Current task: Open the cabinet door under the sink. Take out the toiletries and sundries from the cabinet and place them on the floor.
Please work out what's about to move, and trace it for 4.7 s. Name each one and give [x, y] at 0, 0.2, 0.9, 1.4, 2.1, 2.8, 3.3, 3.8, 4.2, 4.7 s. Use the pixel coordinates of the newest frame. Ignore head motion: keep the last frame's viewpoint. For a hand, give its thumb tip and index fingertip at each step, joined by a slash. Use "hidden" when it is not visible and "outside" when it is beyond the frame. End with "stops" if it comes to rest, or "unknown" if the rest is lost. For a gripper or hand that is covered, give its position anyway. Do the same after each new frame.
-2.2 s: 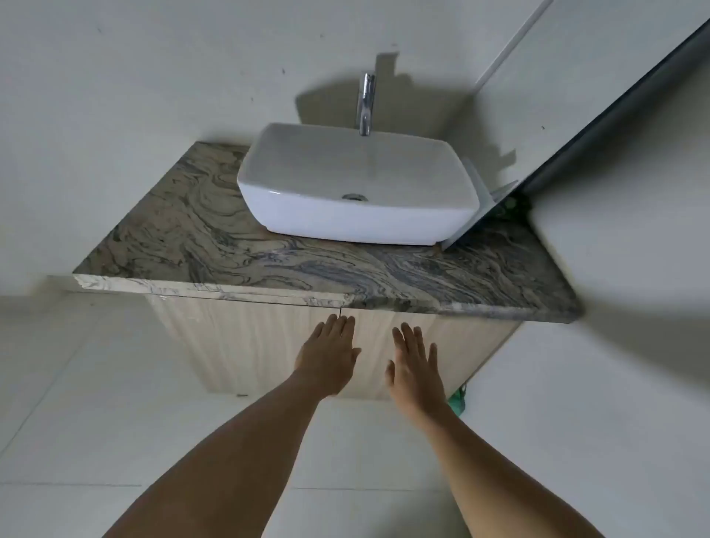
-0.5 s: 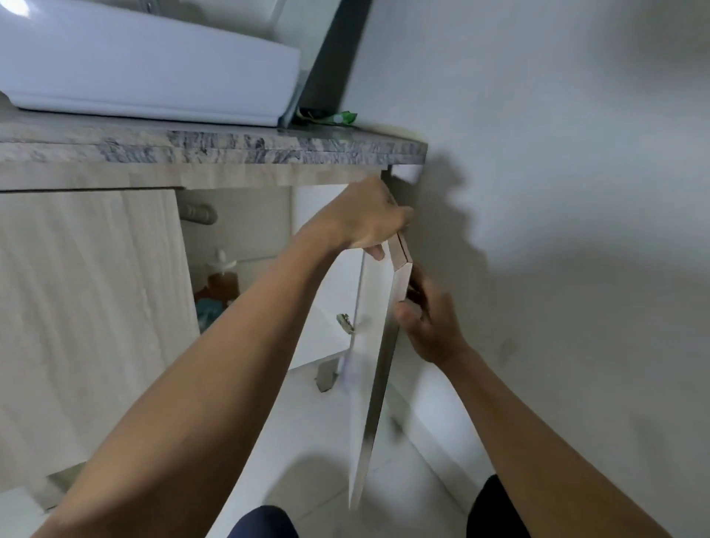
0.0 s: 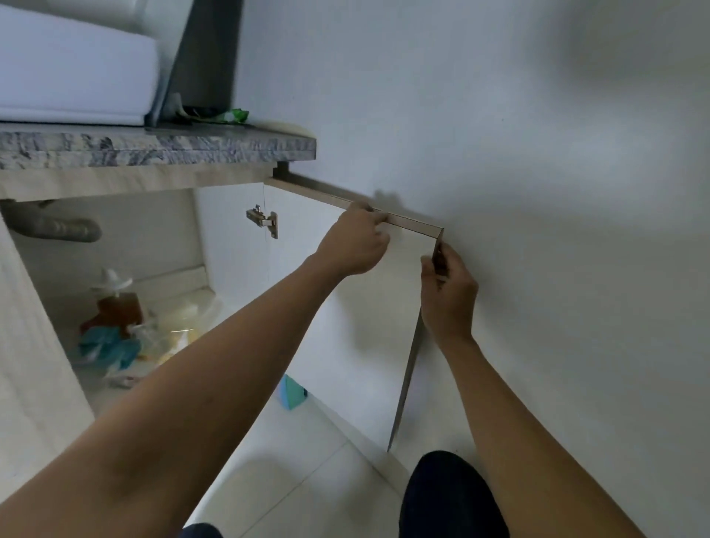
wood-grain cabinet door: [349, 311] [356, 310] [295, 309] stops
wood-grain cabinet door: [28, 388] [28, 388] [28, 388] outside outside outside outside outside outside outside
left hand: [379, 230]/[384, 227] [386, 235]/[390, 212] [150, 258]/[130, 219] outside outside unknown
right hand: [429, 258]/[422, 251] [432, 258]/[438, 236] [243, 240]/[244, 210] [32, 263]/[41, 233] outside outside unknown

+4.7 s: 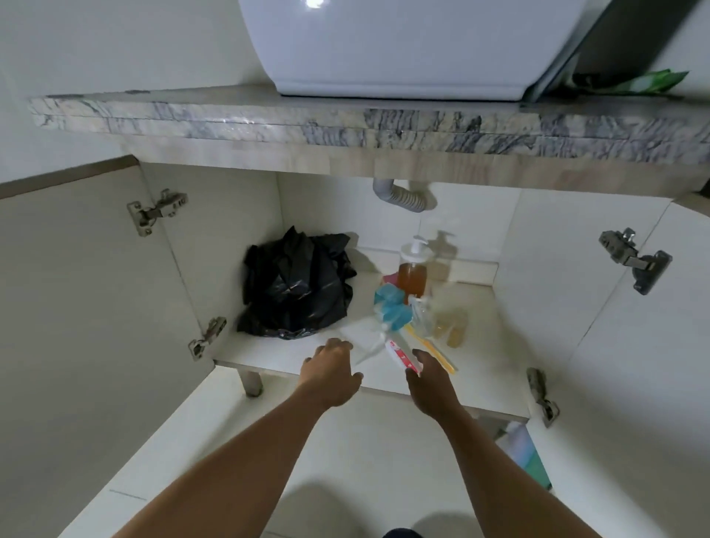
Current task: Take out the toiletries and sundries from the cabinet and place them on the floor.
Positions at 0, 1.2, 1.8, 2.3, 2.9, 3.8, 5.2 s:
red and white toothpaste tube: [401, 355] [388, 377] [348, 469] [361, 487] [361, 458] [360, 476] [360, 476]
yellow toothbrush: [432, 349] [412, 380] [371, 450] [384, 474] [381, 491] stops
small yellow pump bottle: [449, 328] [449, 328] [449, 328] [449, 328] [449, 328] [449, 328] [448, 357]
left hand: [360, 371]/[349, 343] [377, 402]/[379, 386] [350, 479]/[347, 468] [363, 498]/[359, 491] [361, 471]/[358, 461] [414, 329]/[430, 307] [426, 306]/[412, 307]
right hand: [399, 357]/[410, 356] [431, 408]/[424, 397] [380, 491]/[379, 481] [381, 508]/[385, 493] [393, 466]/[394, 462] [454, 342]/[449, 311] [436, 365]/[457, 344]

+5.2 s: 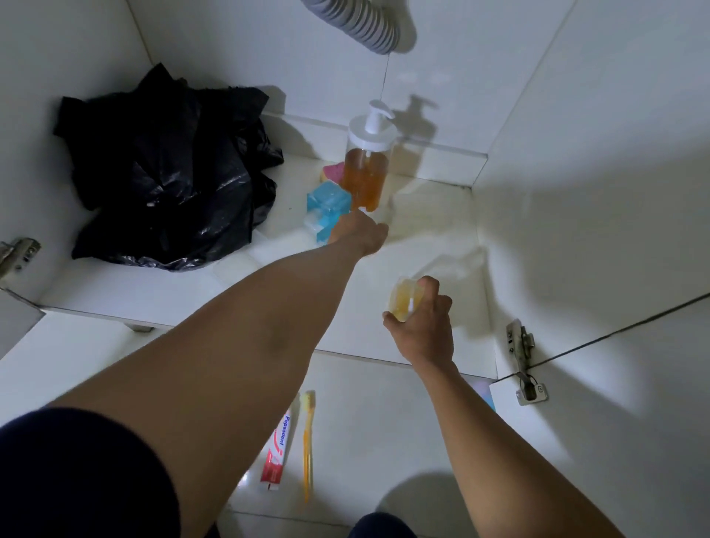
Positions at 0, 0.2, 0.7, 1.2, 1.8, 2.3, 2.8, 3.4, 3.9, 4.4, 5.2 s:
small yellow pump bottle: [404, 300] [406, 295] [396, 381] [374, 436] [379, 433] [384, 438] stops
small clear pump bottle: [377, 222] [366, 238] [349, 335] [338, 431] [349, 423] stops
small blue pump bottle: [327, 201] [327, 201] [327, 201] [327, 201] [327, 201] [327, 201] [327, 201] [335, 197] [331, 201] [339, 223] [332, 370]
small blue pump bottle: [326, 228] [326, 228] [326, 228] [326, 228] [326, 228] [326, 228] [326, 228] [342, 237] [356, 276] [359, 281] [358, 414]
left hand: [381, 224]/[361, 223] [373, 216]/[356, 224] [368, 338]/[352, 321] [352, 432]/[342, 414] [366, 434]/[345, 407] [352, 379]/[334, 364] [330, 254]/[310, 242] [337, 212]/[323, 191] [343, 215]/[319, 194] [351, 244]/[321, 209] [353, 387]/[333, 326]
right hand: [385, 315]/[418, 286] [390, 308]/[416, 274] [378, 381]/[408, 351] [361, 445]/[387, 411] [376, 428]/[393, 408] [397, 376]/[404, 375] [378, 289]/[380, 279] [339, 278]/[325, 241] [364, 305]/[351, 293] [353, 301]/[375, 285] [356, 418]/[381, 377]

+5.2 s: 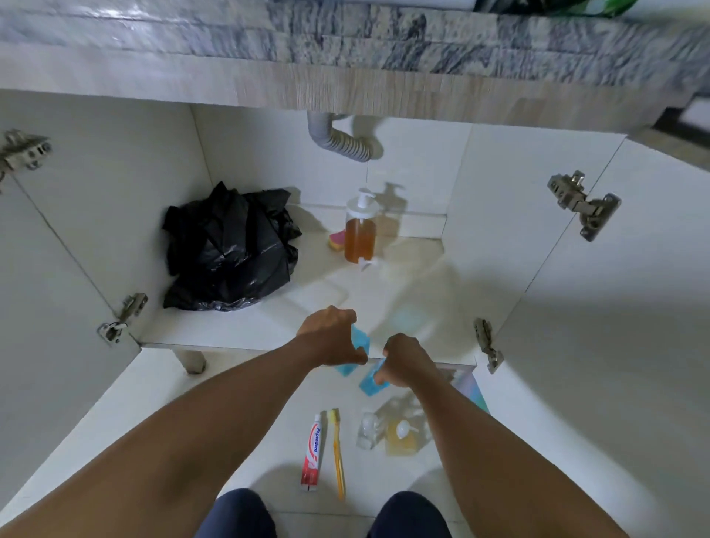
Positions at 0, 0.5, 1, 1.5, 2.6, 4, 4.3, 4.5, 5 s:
small blue pump bottle: [354, 349] [346, 396] [362, 406] stops
small blue pump bottle: [374, 379] [390, 398] stops
pink and yellow sponge: [337, 240] [337, 240] [337, 240] [337, 240] [337, 240] hidden [334, 241] [336, 255] [363, 344]
cream-white pump bottle: [399, 258] [399, 258] [399, 258] [399, 258] [399, 258] [383, 280] [382, 282] [382, 300] [420, 326]
left hand: [369, 355]/[351, 322] [353, 406]/[342, 373] [357, 419]/[363, 387] [356, 413]/[364, 379] [343, 277]/[335, 261] unknown
right hand: [373, 381]/[387, 355] [398, 397]/[397, 379] [396, 399]/[394, 390] [392, 395]/[390, 377] [386, 288]/[389, 263] [394, 283]/[387, 263] [396, 286]/[387, 266] [399, 300]/[385, 279] [405, 346]/[434, 314]

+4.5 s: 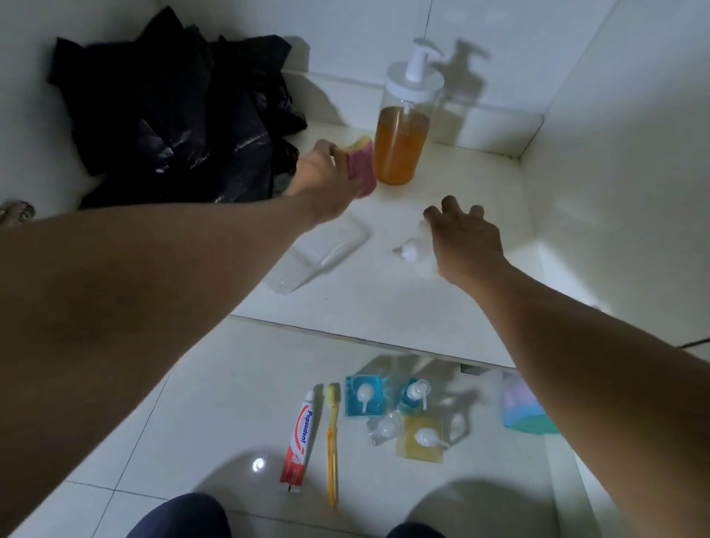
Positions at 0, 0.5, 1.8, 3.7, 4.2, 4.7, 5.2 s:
pink and yellow sponge: [358, 166] [392, 345] [476, 410] [449, 398] stops
cream-white pump bottle: [424, 250] [499, 315] [484, 472] stops
tall amber soap dispenser: [404, 128] [404, 128] [404, 128] [404, 128] [403, 128] [401, 141] [400, 208]
left hand: [365, 171]/[340, 161] [378, 356]/[375, 308] [480, 411]/[463, 404] [384, 158]/[383, 134] unknown
right hand: [454, 256]/[436, 216] [476, 368]/[543, 312] [471, 502]/[500, 456] [417, 182]/[446, 152] [401, 116]/[431, 78] [399, 142]/[441, 111] [401, 195]/[441, 138]

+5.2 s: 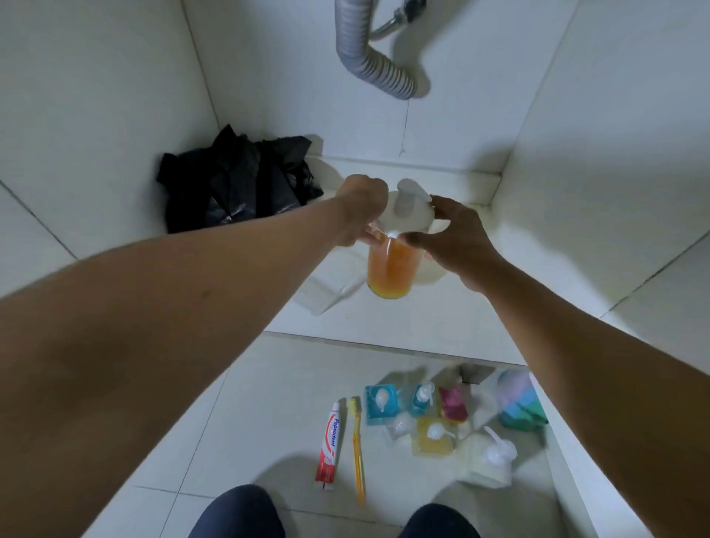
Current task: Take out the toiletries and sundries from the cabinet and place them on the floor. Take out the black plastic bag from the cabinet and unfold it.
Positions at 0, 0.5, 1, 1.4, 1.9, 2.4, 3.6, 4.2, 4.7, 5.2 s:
tall amber soap dispenser: [396, 246] [340, 350] [320, 375] [331, 377] [341, 379] stops
clear plastic container: [331, 282] [331, 282] [331, 282] [331, 282] [331, 282] [331, 282] [385, 456] [406, 523] outside hidden
left hand: [373, 205]/[384, 210] [316, 295]/[324, 299] [292, 358]/[299, 354] [299, 370]/[309, 353] [316, 359]/[319, 346] [303, 299]/[290, 309] [340, 517]/[349, 489] outside/[361, 529] [338, 515]/[320, 469] [205, 359]/[180, 324]
right hand: [395, 236]/[417, 201] [337, 353]/[366, 303] [309, 403]/[324, 373] [318, 393]/[340, 360] [357, 376]/[357, 349] [348, 289]/[352, 267] [437, 515]/[426, 497] outside [408, 476]/[420, 460] [334, 312]/[346, 281]

